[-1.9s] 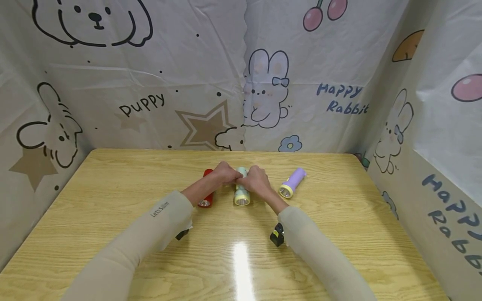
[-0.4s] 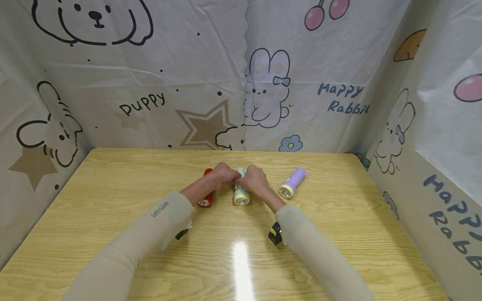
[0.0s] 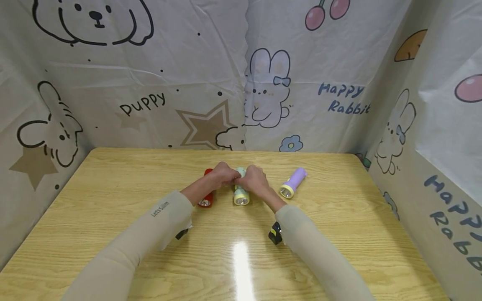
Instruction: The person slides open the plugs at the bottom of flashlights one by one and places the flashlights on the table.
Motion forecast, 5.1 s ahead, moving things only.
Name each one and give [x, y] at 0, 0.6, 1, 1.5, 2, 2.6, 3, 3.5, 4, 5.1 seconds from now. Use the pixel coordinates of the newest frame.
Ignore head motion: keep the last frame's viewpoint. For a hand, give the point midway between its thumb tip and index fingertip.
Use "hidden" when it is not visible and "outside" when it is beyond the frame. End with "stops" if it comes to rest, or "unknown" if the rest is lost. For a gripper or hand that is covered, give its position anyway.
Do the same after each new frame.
right hand: [236, 181] [236, 180] [237, 181] [243, 176] [255, 168] [270, 168] [278, 169] [284, 170] [286, 172] [286, 178]

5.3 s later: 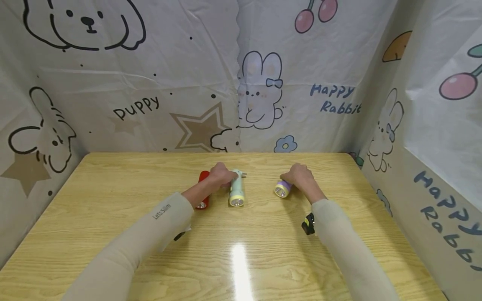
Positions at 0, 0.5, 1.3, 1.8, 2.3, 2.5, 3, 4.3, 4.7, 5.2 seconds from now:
purple flashlight with yellow rim: [287, 183] [292, 184] [294, 181] [293, 181] [291, 178] [290, 177] [286, 172] [275, 168] [272, 167] [269, 166]
left hand: [228, 175] [228, 175] [229, 175] [228, 175] [226, 170] [228, 166] [230, 158] [240, 154] [246, 156] [251, 156]
right hand: [281, 178] [283, 178] [284, 175] [283, 175] [282, 171] [281, 169] [278, 166] [269, 164] [266, 164] [264, 162]

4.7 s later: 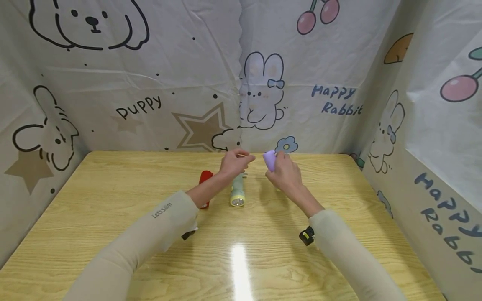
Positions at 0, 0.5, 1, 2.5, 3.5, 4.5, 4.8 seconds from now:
purple flashlight with yellow rim: [273, 167] [270, 166] [268, 165] [266, 165] stops
left hand: [247, 156] [253, 156] [254, 152] [257, 153] stops

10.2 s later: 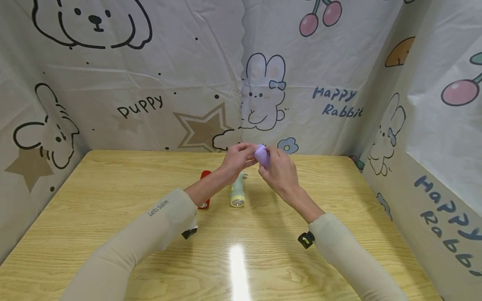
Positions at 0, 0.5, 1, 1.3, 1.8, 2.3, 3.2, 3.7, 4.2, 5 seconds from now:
purple flashlight with yellow rim: [265, 161] [264, 161] [264, 161] [263, 161] [263, 162] [263, 161] [266, 163] [266, 165] [266, 167] [268, 174]
left hand: [252, 148] [251, 149] [252, 148] [252, 148] [251, 148] [251, 149] [255, 152] [255, 155] [256, 157] [258, 163]
right hand: [259, 158] [258, 158] [258, 159] [258, 159] [257, 159] [256, 159] [258, 160] [259, 162] [259, 165] [261, 173]

